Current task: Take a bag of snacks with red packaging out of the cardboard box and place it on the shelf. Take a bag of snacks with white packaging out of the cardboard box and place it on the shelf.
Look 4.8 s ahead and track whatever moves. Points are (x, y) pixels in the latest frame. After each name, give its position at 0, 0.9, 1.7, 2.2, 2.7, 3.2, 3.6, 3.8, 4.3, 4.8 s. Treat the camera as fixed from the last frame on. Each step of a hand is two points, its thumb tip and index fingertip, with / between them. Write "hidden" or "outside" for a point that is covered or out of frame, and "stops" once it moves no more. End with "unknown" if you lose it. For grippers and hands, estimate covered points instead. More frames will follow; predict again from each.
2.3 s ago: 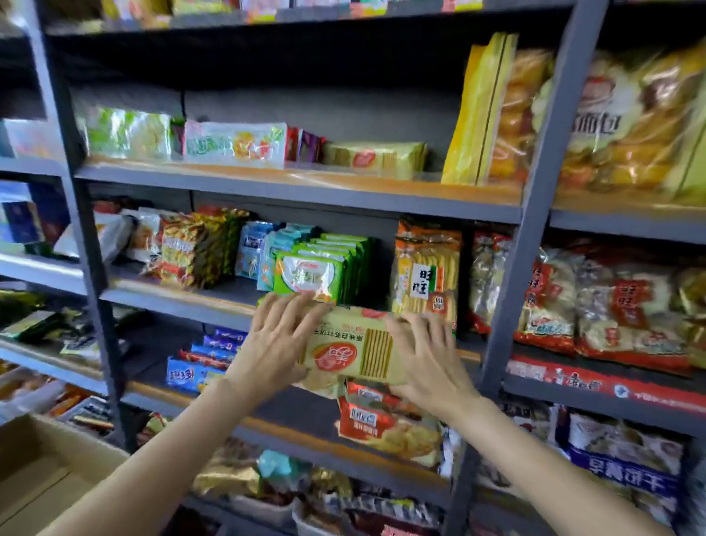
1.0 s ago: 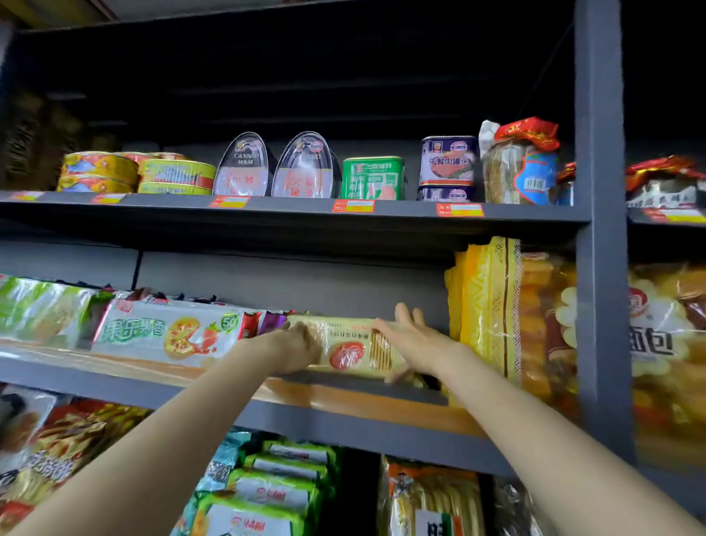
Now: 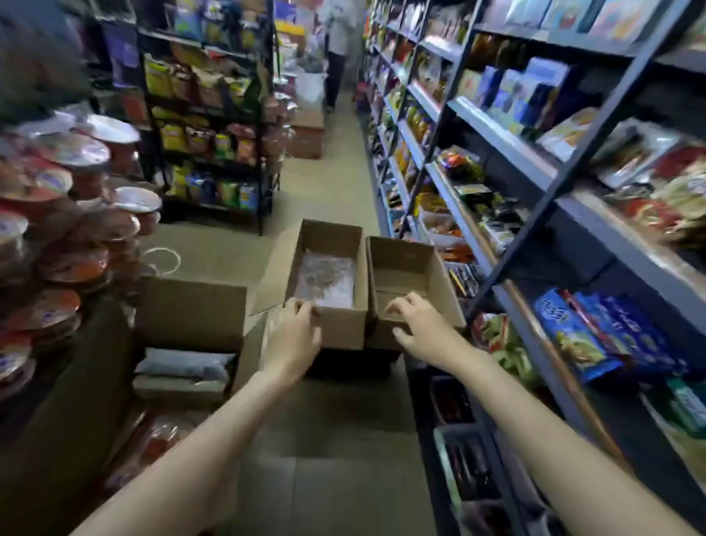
red rice cracker bag: (149, 448) (132, 472) (607, 362) hidden hidden hidden hidden hidden hidden hidden
white breakfast biscuit pack: (185, 364) (185, 364) (185, 364) (185, 364) (185, 364) (185, 364) (185, 364) (185, 364) (185, 364) (168, 370)
left hand: (314, 326)/(316, 313) (105, 480)/(109, 465) (490, 411)/(495, 385) unknown
right hand: (393, 325)/(388, 306) (175, 460)/(181, 435) (684, 454)/outside unknown

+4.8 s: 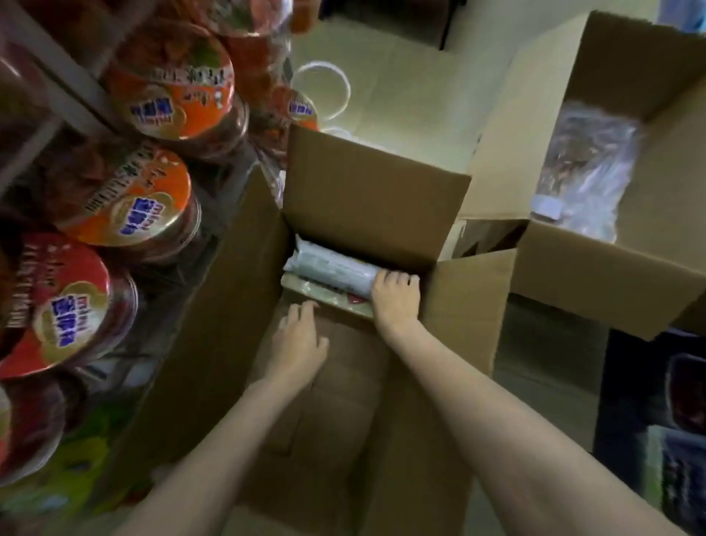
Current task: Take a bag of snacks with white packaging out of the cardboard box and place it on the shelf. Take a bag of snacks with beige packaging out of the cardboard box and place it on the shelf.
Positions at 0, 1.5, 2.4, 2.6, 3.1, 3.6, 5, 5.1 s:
beige soda cracker pack: (325, 296) hidden hidden hidden hidden hidden (324, 339) (326, 336)

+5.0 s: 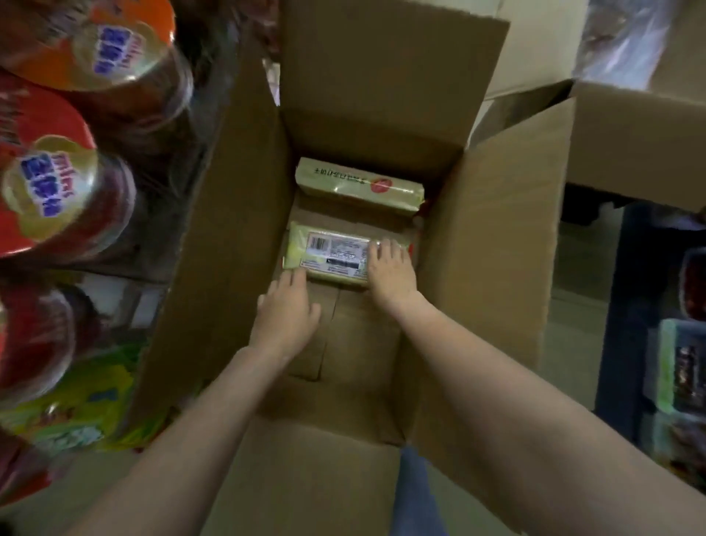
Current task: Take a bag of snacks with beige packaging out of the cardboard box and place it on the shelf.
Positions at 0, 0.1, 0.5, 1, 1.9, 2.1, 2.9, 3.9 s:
beige soda cracker pack: (344, 255) (344, 255) (364, 272) hidden hidden hidden hidden hidden
left hand: (315, 297)/(308, 266) (314, 297)/(309, 272) (306, 340)/(319, 264) outside unknown
right hand: (380, 274)/(377, 236) (372, 265)/(368, 236) (358, 284)/(374, 246) unknown

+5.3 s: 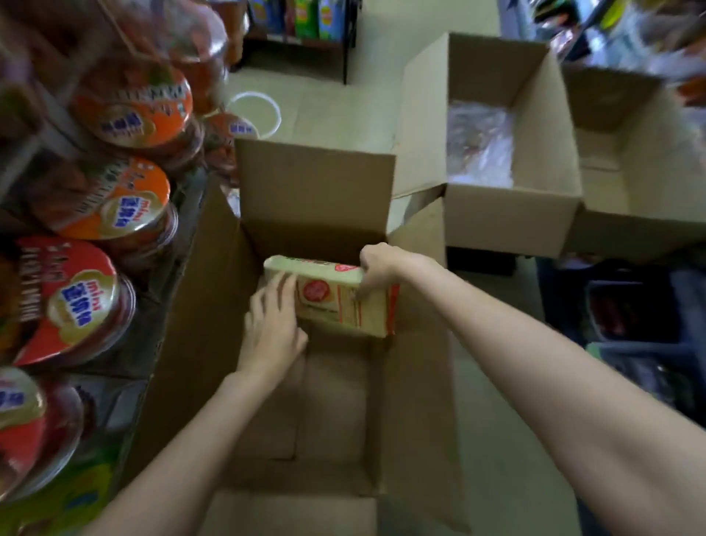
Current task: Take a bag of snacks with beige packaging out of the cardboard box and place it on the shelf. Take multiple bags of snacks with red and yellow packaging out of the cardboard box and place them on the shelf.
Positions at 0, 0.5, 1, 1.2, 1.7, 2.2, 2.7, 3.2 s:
beige soda cracker pack: (331, 295) outside hidden hidden hidden hidden hidden hidden

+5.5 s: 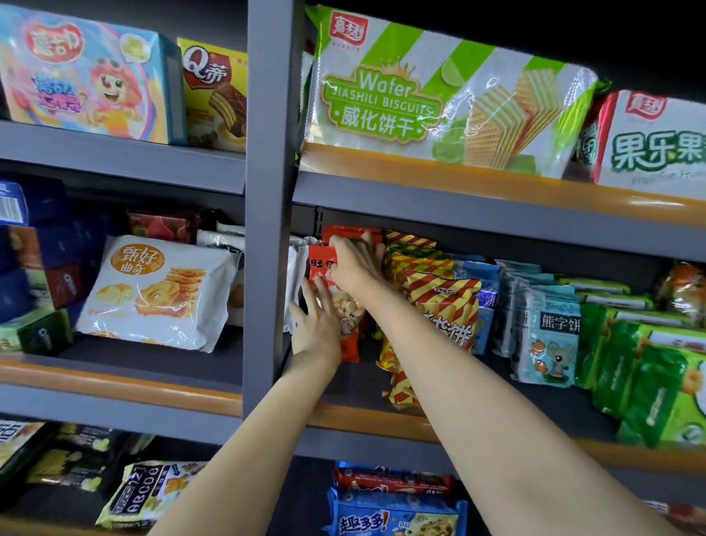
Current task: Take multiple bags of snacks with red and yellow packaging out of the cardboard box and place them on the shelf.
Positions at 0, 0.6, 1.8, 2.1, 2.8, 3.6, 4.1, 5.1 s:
red Wangzai snack bag: (334, 298) (330, 304) (343, 287) (345, 287) (342, 283) (344, 290) stops
yellow and red striped finger biscuit bag: (439, 332) (439, 332) (439, 332) (439, 332) (439, 332) (434, 348) (433, 341) (429, 344)
left hand: (338, 332)/(315, 275) (339, 329)/(312, 277) (328, 326)/(303, 276) (328, 324)/(312, 269) (340, 310)/(328, 270) (350, 317)/(379, 262) (369, 322)/(375, 266) (335, 330)/(323, 268)
right hand: (338, 265)/(327, 243) (338, 261)/(325, 252) (348, 317)/(343, 274) (348, 322)/(345, 270) (356, 316)/(366, 265) (395, 302)/(409, 237) (415, 337)/(431, 259) (384, 256)/(378, 261)

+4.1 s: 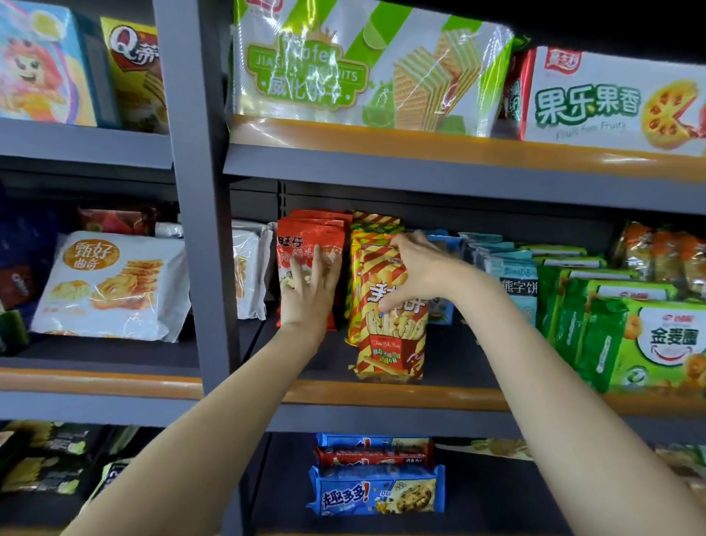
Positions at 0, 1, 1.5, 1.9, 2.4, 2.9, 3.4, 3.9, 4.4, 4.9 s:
yellow and red striped finger biscuit bag: (394, 312) (389, 314) (389, 314) (389, 314) (392, 313) (382, 302) (378, 303) (379, 298) (374, 300) (374, 300)
left hand: (334, 300)/(335, 245) (302, 311)/(285, 251) (308, 306)/(292, 245) (323, 309)/(285, 248) (386, 285)/(348, 245) (398, 316)/(352, 244) (382, 335)/(344, 245) (391, 289)/(352, 219) (438, 305)/(440, 277) (422, 325)/(413, 302)
right hand: (373, 308)/(387, 232) (343, 234)/(335, 238) (356, 234)/(343, 244) (374, 231)/(351, 226) (387, 321)/(410, 228) (380, 312)/(407, 233) (382, 322)/(406, 230) (383, 323)/(415, 231) (452, 325)/(430, 299) (461, 327)/(444, 314)

